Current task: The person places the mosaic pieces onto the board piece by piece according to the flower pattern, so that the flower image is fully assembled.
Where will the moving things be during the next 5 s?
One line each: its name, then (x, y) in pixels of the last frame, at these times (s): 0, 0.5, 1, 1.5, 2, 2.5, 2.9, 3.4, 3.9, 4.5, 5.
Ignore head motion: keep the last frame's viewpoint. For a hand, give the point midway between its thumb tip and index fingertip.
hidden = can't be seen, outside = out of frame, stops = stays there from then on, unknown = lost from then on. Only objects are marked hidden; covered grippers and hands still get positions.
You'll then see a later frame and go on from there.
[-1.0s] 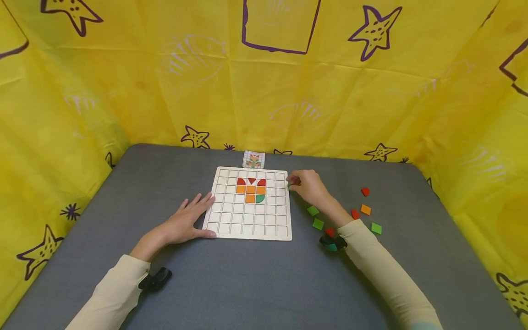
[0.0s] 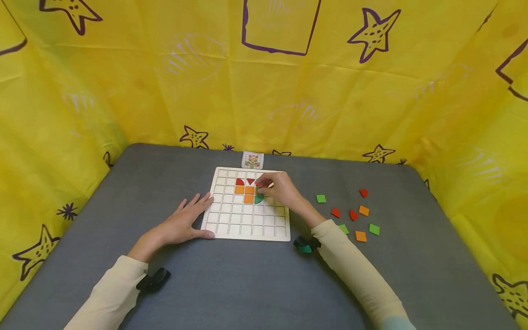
dark green quarter-circle tile: (260, 193) (243, 196) stops
right hand: (253, 189) (236, 193) (232, 194) (232, 195) (233, 194) (248, 192) (270, 190) (298, 189) (317, 196) (317, 196) (312, 193)

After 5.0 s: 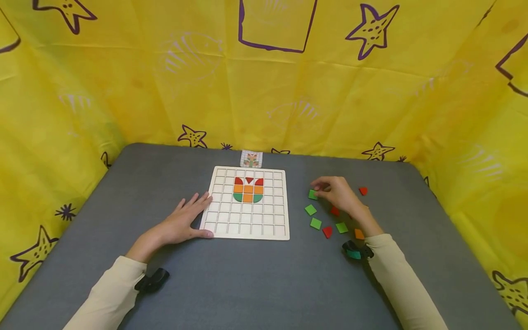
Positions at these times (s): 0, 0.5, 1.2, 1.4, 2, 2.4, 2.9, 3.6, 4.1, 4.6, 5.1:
light green square tile: (314, 194) (299, 192) (278, 197) (272, 198) (253, 204) (246, 208) stops
right hand: (311, 191) (297, 189) (275, 194) (268, 195) (248, 202) (241, 205) (241, 206) (242, 205) (244, 205) (263, 203) (292, 200)

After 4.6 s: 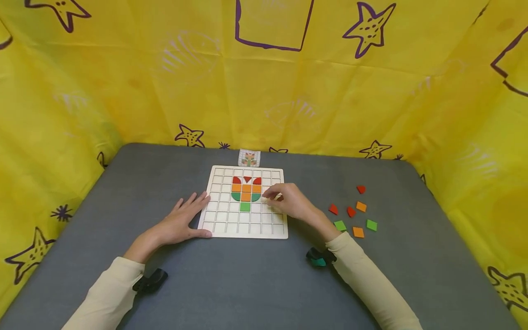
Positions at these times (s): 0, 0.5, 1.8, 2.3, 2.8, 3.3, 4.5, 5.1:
red quarter-circle tile: (333, 210) hidden (331, 208) (324, 204) (306, 197) (288, 199) (257, 204) (256, 207)
right hand: (261, 202) (290, 199) (326, 208) (321, 202) (302, 195) (283, 198) (249, 204) (246, 207)

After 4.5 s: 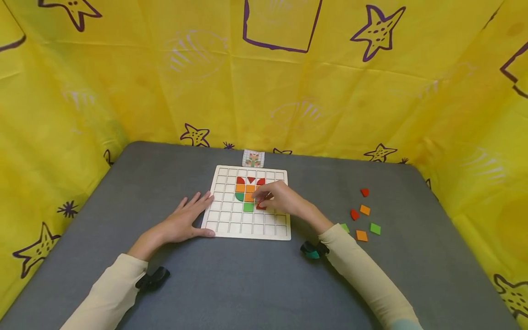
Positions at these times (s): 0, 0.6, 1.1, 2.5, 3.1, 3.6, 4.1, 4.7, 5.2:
red quarter-circle tile: (365, 192) (365, 192) (365, 192) (365, 192) (365, 192) (365, 192) (365, 191) (356, 190) (339, 188)
right hand: (253, 204) (250, 208) (249, 208) (299, 198) (346, 187) (366, 187) (362, 189) (353, 187) (334, 185)

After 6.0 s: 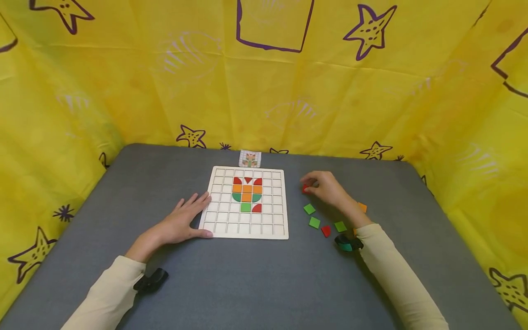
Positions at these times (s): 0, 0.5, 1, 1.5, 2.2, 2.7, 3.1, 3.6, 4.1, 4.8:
red quarter-circle tile: (306, 187) (289, 189) (277, 193) (266, 195) (245, 200) (238, 203) (233, 207) stops
right hand: (301, 187) (282, 190) (269, 192) (259, 195) (240, 200) (229, 204) (224, 205) (225, 207) (224, 205) (249, 197)

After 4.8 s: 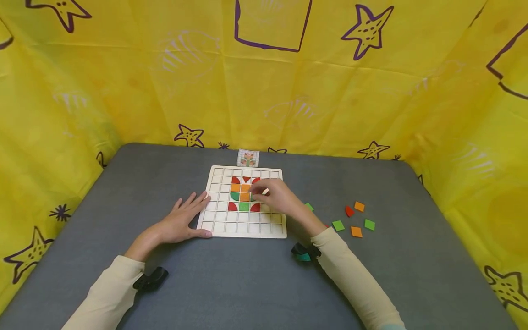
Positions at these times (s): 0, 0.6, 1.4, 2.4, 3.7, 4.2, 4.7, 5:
light green square tile: (309, 207) (309, 207) (309, 207) (301, 205) (276, 204) (267, 206) stops
right hand: (248, 197) (279, 198) (304, 206) (298, 202) (269, 200) (260, 202) stops

